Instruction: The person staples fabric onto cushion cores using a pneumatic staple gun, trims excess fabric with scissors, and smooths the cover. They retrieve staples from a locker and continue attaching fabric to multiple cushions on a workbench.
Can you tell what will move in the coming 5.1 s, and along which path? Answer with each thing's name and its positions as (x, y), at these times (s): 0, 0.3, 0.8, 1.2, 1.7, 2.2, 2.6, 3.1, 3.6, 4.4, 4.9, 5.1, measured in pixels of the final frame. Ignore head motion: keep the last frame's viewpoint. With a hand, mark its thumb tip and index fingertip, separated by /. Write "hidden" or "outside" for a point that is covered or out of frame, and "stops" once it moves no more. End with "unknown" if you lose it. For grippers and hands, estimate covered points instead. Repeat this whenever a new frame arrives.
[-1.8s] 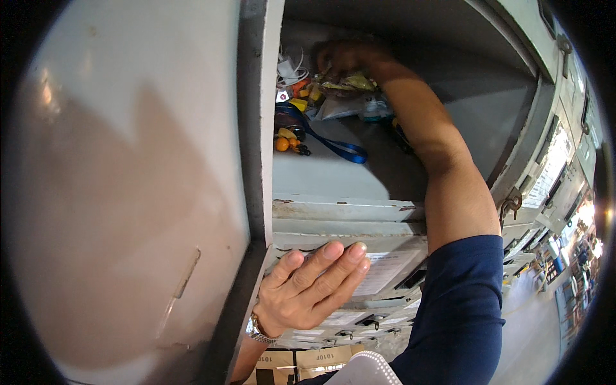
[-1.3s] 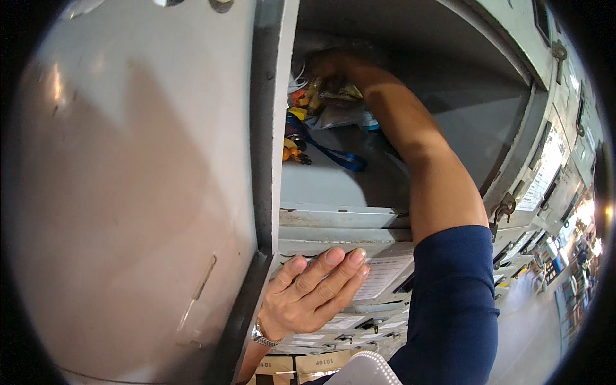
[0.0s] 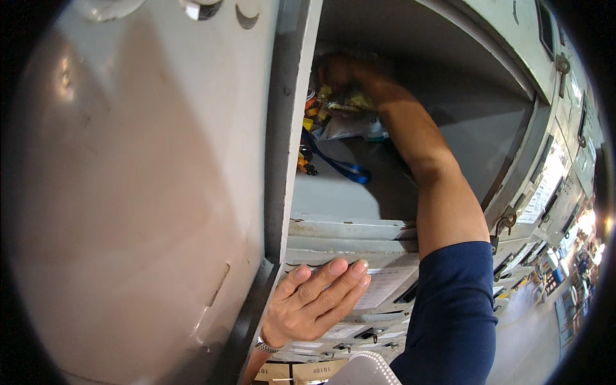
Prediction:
clear bag of yellow cotton swabs: hidden hidden (329, 80) (380, 310) outside outside outside outside outside outside outside outside
left hand: (348, 294)/(364, 280) (346, 293)/(363, 280) (348, 278)/(366, 264) (372, 366)/(345, 309) outside outside outside outside outside outside outside outside
right hand: (331, 83)/(326, 83) (329, 78)/(320, 76) (329, 68)/(327, 61) (407, 321)/(406, 304) outside outside outside outside outside outside outside outside

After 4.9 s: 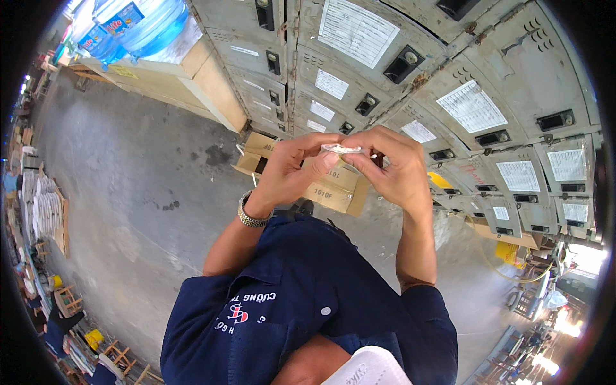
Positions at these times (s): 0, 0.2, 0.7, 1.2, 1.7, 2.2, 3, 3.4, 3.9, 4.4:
clear bag of yellow cotton swabs: (341, 151) (334, 162) (333, 162) (403, 92) hidden hidden hidden hidden hidden hidden
left hand: (337, 159)/(344, 147) (331, 152)/(338, 140) (333, 146)/(336, 146) (398, 78)/(410, 71) unknown
right hand: (346, 157)/(348, 143) (348, 156)/(353, 150) (350, 150)/(355, 145) (422, 85)/(439, 88) outside outside outside outside outside outside

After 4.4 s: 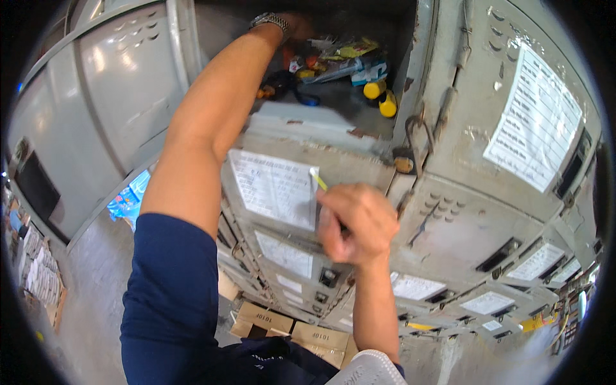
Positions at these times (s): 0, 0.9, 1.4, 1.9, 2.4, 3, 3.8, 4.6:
yellow cotton swab: (320, 181) hidden hidden hidden hidden hidden hidden (110, 364)
gray metal locker door: (96, 120) (96, 120) (107, 151) (208, 86) (324, 67) (322, 81) hidden hidden
dark metal padlock: (405, 158) (405, 158) (427, 143) (434, 121) (501, 177) (446, 125) hidden hidden
right hand: (329, 207)/(325, 196) (512, 238)/(512, 204) (427, 162)/(432, 131) (446, 134)/(445, 109) (499, 163)/(504, 138) (461, 121)/(462, 106) (443, 188)/(439, 172) (99, 354)/(99, 354)

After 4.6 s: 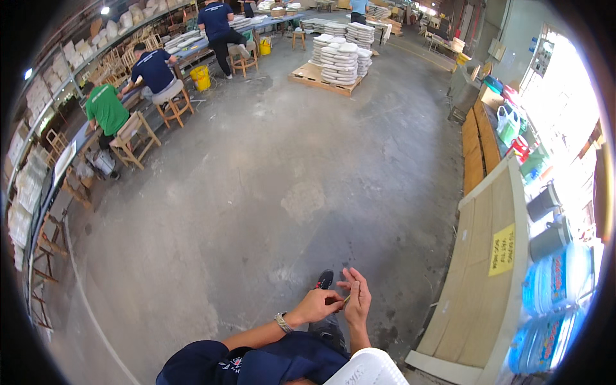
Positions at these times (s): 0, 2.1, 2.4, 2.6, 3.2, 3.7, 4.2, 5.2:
yellow cotton swab: (346, 300) hidden hidden (300, 48) hidden hidden hidden hidden
right hand: (357, 280)/(351, 269) (307, 94)/(310, 100) (301, 81)/(303, 85) (300, 48)/(300, 50) (296, 61)/(298, 63) (299, 37)/(300, 40) (297, 32)/(297, 33) (287, 24)/(287, 25)

